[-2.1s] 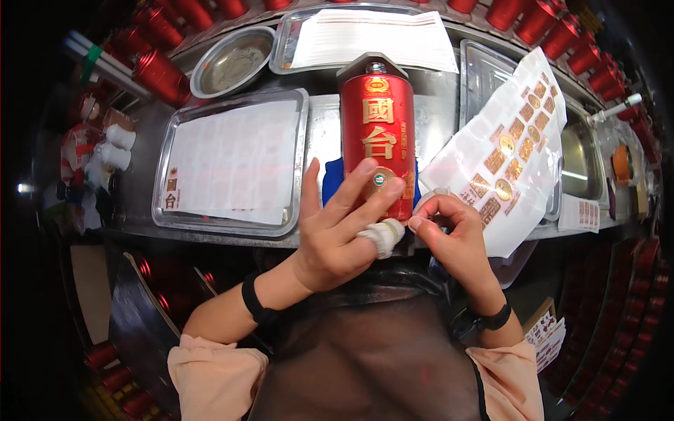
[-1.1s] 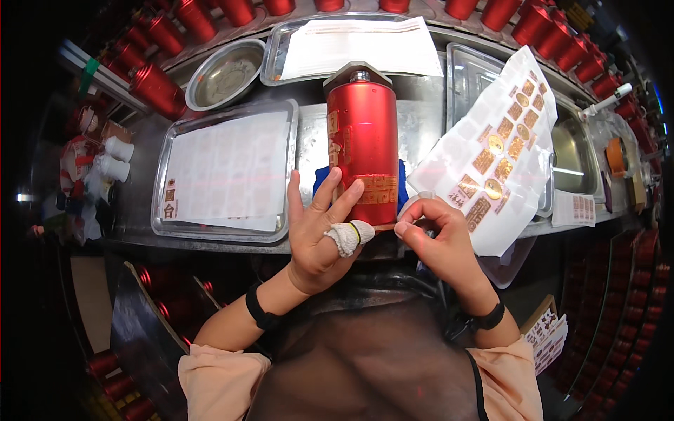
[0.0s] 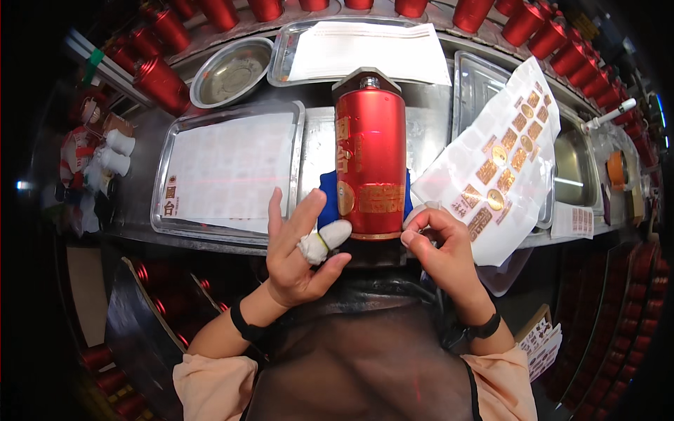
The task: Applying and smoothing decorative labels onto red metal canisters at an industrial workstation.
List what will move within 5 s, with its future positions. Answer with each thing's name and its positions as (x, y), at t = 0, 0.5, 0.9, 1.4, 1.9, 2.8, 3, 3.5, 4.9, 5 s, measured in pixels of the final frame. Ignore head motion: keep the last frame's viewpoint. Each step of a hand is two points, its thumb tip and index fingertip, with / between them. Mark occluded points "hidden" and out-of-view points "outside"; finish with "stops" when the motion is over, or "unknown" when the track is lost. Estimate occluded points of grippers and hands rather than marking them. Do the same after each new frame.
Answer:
left hand: (343, 252)/(343, 223) (354, 242)/(365, 233) (383, 241)/(384, 240) (354, 236)/(362, 234) (366, 233)/(366, 233) (374, 233)/(370, 219) (358, 239)/(354, 226) (374, 239)/(389, 232) (358, 242)/(370, 230) (370, 244)/(375, 234)
right hand: (406, 236)/(411, 237) (406, 234)/(411, 236) (407, 233)/(411, 235) (403, 234)/(407, 237) (396, 237)/(401, 237) (398, 239)/(402, 240) (397, 237)/(404, 240) (399, 240)/(408, 232) (383, 234)/(405, 219) (391, 233)/(405, 219)

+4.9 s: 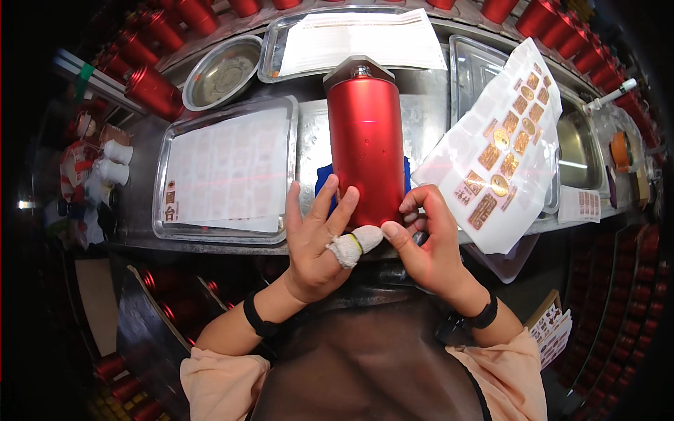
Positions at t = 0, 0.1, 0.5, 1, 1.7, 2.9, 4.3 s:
red metal canister bottle: (365, 149) (364, 149) (364, 148) (365, 149) (357, 134) (363, 154) (352, 156)
thin gold strip decal: hidden hidden (359, 231) (381, 231) hidden (367, 232) (358, 233)
left hand: (357, 237)/(368, 224) (370, 238)/(374, 227) (362, 238)/(356, 182) (372, 224)/(366, 171) (393, 222)/(403, 171) (359, 240)/(330, 167) (360, 229)/(319, 159)
right hand: (383, 228)/(405, 210) (390, 226)/(404, 210) (396, 259)/(375, 246) (424, 242)/(413, 233) (428, 233)/(421, 227) (514, 187)/(517, 175) (576, 186)/(579, 186)

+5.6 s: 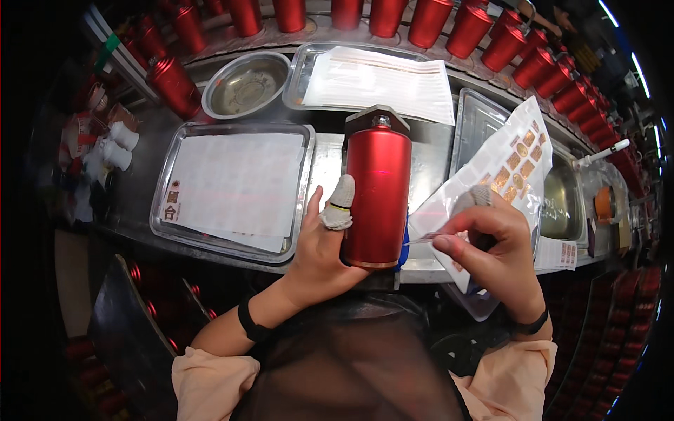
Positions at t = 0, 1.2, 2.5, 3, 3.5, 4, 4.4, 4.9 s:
square gold character label: (429, 238) (386, 191) stops
left hand: (389, 262)/(368, 192) (371, 185)/(351, 154) (376, 193)/(351, 156) (373, 189)/(349, 154) (377, 188)/(354, 154) (373, 183)/(353, 152) (367, 175)/(354, 149) (371, 187)/(349, 153)
right hand: (441, 237)/(447, 229) (392, 184)/(418, 163) (389, 189)/(416, 163) (397, 184)/(418, 162) (394, 188)/(417, 163) (399, 186)/(418, 162) (399, 185)/(419, 159) (393, 193)/(417, 163)

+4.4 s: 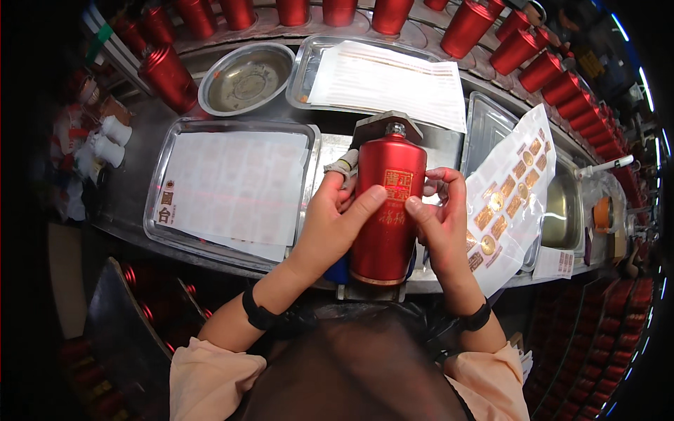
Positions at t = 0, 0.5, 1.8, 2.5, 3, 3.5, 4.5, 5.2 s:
dark blue squeegee card: hidden hidden hidden hidden hidden hidden (450, 191) (407, 236)
left hand: (378, 189)/(363, 156) (382, 202)/(358, 161) (383, 183)/(361, 151) (382, 170)/(360, 142) (386, 199)/(363, 162) (387, 206)/(355, 160) (379, 222)/(354, 169) (356, 206)/(357, 170)
right hand: (411, 200)/(432, 172) (404, 208)/(428, 175) (410, 186)/(429, 173) (411, 176)/(429, 171) (405, 212)/(432, 172) (411, 192)/(428, 172) (461, 180)/(464, 171) (398, 239)/(400, 221)

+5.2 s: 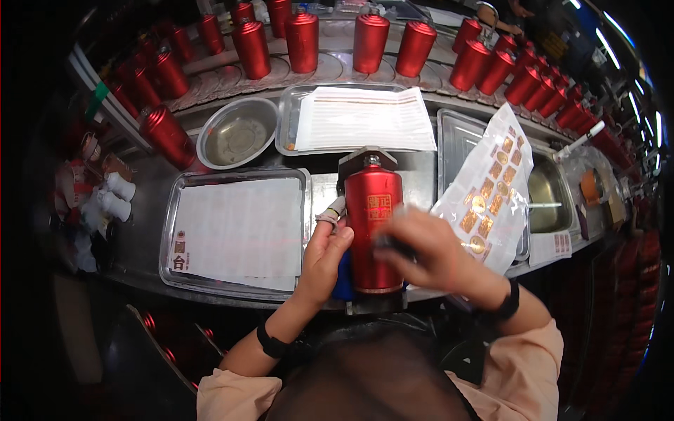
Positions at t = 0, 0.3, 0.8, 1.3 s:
dark blue squeegee card: (392, 245) (369, 272) (400, 266) (400, 253)
left hand: (348, 231)/(345, 201) (343, 232)/(343, 205) (359, 218)/(353, 180) (359, 244)/(366, 217)
right hand: (386, 250)/(383, 234) (369, 270)/(362, 262) (408, 262)/(407, 253) (390, 259)/(396, 245)

